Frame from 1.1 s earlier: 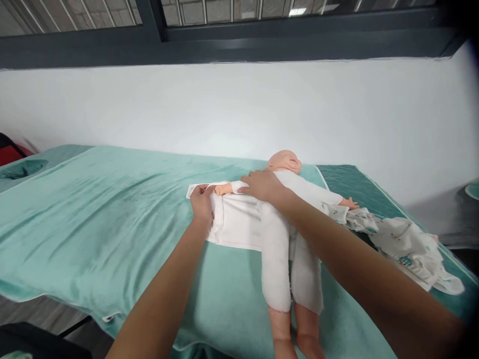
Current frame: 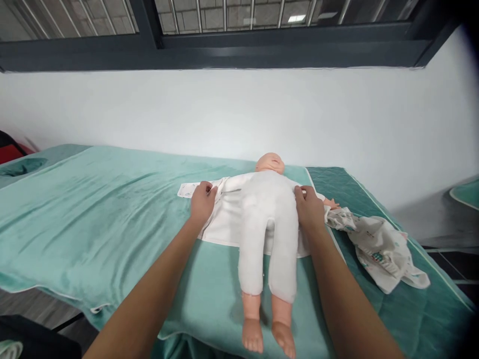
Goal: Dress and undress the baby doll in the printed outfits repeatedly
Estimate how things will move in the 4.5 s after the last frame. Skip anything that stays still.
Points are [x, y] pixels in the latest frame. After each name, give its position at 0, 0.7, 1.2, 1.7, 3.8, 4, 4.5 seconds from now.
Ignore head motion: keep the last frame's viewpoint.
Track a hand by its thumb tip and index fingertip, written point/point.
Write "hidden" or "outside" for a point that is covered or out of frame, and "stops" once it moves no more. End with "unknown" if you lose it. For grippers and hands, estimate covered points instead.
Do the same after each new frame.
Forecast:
baby doll: [268, 207] [247, 200] [250, 200] [249, 204] [244, 199] [246, 201] [246, 204]
printed baby shirt: [229, 215] [272, 230] [236, 209] [279, 223] [286, 210] [278, 209] [262, 202]
left hand: [216, 187]/[214, 189] [241, 168]/[238, 170] [247, 172]/[249, 171] [290, 186]/[295, 180] [278, 190]/[282, 185] [276, 188]/[276, 182] [280, 182]/[280, 173]
right hand: [297, 187]/[296, 188] [267, 197]/[269, 183] [269, 196]/[269, 183] [267, 198]/[265, 186] [320, 182]/[308, 177] [294, 202]/[286, 181] [276, 213]/[268, 193]

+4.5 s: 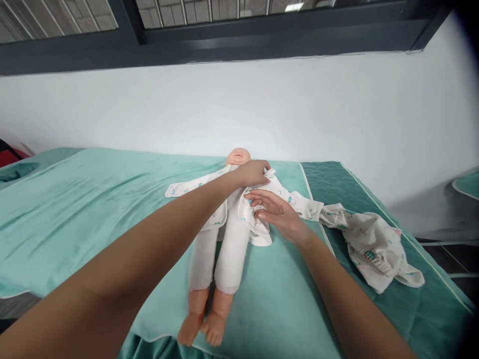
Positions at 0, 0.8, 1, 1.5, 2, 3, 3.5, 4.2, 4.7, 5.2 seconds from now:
printed baby shirt: [249, 201] [240, 194] [234, 196] [225, 196] [227, 201] [233, 202] [232, 206] [233, 204] [238, 197] [237, 190]
left hand: [268, 181]/[269, 171] [239, 159]/[235, 159] [225, 167]/[227, 166] [195, 225]/[201, 218] [203, 238]/[204, 225] [206, 243]/[207, 225] [197, 245]/[201, 240] [203, 207]/[205, 204] [217, 180]/[222, 181] [188, 174]/[186, 172]
right hand: [259, 214]/[252, 193] [247, 220]/[247, 196] [254, 212]/[250, 202] [242, 228]/[229, 226] [259, 234]/[247, 215] [267, 235]/[268, 219] [275, 238]/[274, 220] [282, 196]/[267, 199] [266, 184]/[259, 182] [289, 178]/[289, 171]

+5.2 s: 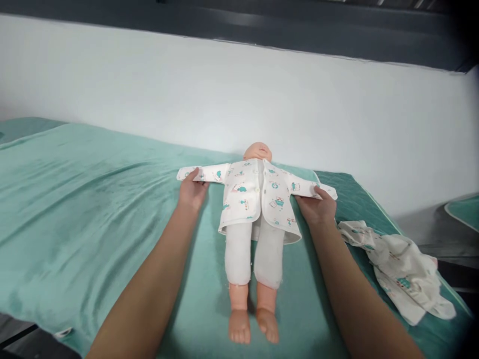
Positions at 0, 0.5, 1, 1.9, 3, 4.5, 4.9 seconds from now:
baby doll: [257, 207] [269, 225] stops
printed baby shirt: [259, 194] [260, 194] [260, 194] [291, 198] [303, 210] hidden hidden
printed baby pants: [402, 270] [402, 270] [402, 270] [402, 270] [402, 270] [304, 291] [256, 274]
left hand: [202, 169]/[199, 167] [191, 189]/[184, 182] [225, 224]/[228, 207] [209, 195]/[209, 203] [198, 208]/[193, 213] unknown
right hand: [313, 187]/[312, 179] [341, 224]/[350, 214] [315, 260]/[318, 245] [317, 218]/[314, 236] [337, 224]/[334, 230] outside unknown

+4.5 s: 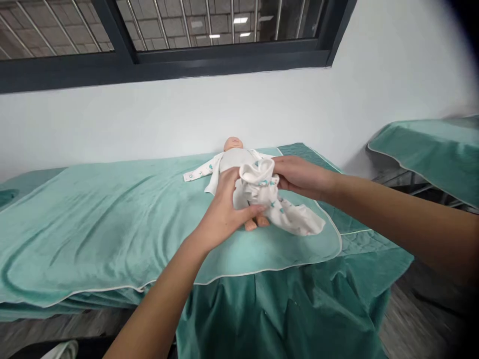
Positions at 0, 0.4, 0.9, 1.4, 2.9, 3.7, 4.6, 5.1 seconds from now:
printed baby pants: [268, 195] [241, 192] [256, 173] [227, 194] [241, 202] [250, 205] [248, 211] [255, 231]
left hand: [261, 203]/[249, 169] [222, 169]/[210, 168] [225, 142]/[215, 135] [208, 143]/[199, 148] [248, 164]/[250, 169] [256, 184]/[259, 185] [259, 185]/[260, 188] [267, 210]/[263, 212]
right hand: [262, 174]/[263, 179] [250, 182]/[256, 178] [244, 105]/[271, 127] [266, 177]/[261, 175] [253, 186]/[253, 190] [254, 172]/[248, 174] [263, 183]/[255, 182] [265, 217]/[261, 216]

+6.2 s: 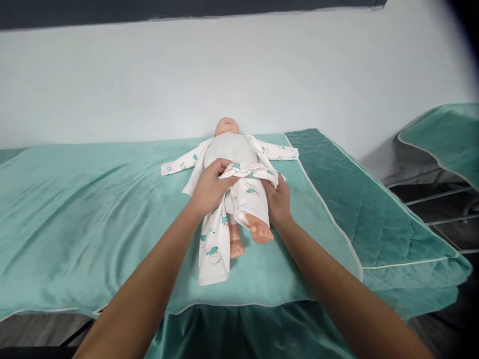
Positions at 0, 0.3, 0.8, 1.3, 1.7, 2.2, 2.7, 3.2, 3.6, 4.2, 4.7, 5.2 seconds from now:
printed baby pants: [234, 204] [228, 206] [217, 207] [222, 201] [222, 198] [223, 203] [228, 197] [227, 200] [233, 216] [244, 239] [246, 250] [239, 247]
left hand: [240, 176]/[236, 170] [224, 176]/[222, 174] [208, 171]/[210, 176] [216, 179]/[214, 176] [212, 174]/[217, 174] [214, 179]/[213, 177] [219, 179]/[222, 173] [219, 184]/[221, 178] [222, 209]/[226, 210] [238, 252]/[232, 231] [235, 281]/[234, 264] [216, 270]/[222, 255]
right hand: [264, 176]/[260, 172] [256, 179]/[257, 174] [216, 173]/[217, 178] [219, 171]/[223, 172] [219, 176]/[219, 177] [214, 197]/[212, 191] [222, 176]/[224, 172] [217, 180]/[214, 178] [221, 202]/[219, 198] [231, 222]/[235, 214] [235, 228]/[233, 217] [230, 228]/[232, 217]

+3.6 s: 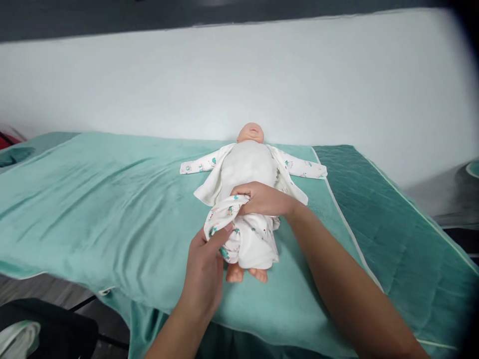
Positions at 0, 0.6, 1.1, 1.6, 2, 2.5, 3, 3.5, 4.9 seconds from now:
printed baby pants: [244, 232] [253, 261] [252, 272] [246, 268] [241, 255] [234, 245] [239, 224] [238, 225] [238, 228]
left hand: [234, 225]/[237, 225] [244, 283]/[241, 253] [235, 313]/[237, 288] [217, 292]/[226, 273] [216, 246]/[218, 246] [213, 222]/[217, 221] [218, 201]/[220, 200] [206, 194]/[214, 197] [214, 199]/[211, 200]
right hand: [234, 214]/[232, 209] [241, 236]/[246, 228] [244, 243]/[243, 231] [239, 242]/[242, 230] [239, 228]/[243, 227] [238, 230]/[239, 225] [243, 206]/[246, 209] [253, 203]/[249, 204] [265, 212]/[271, 222]

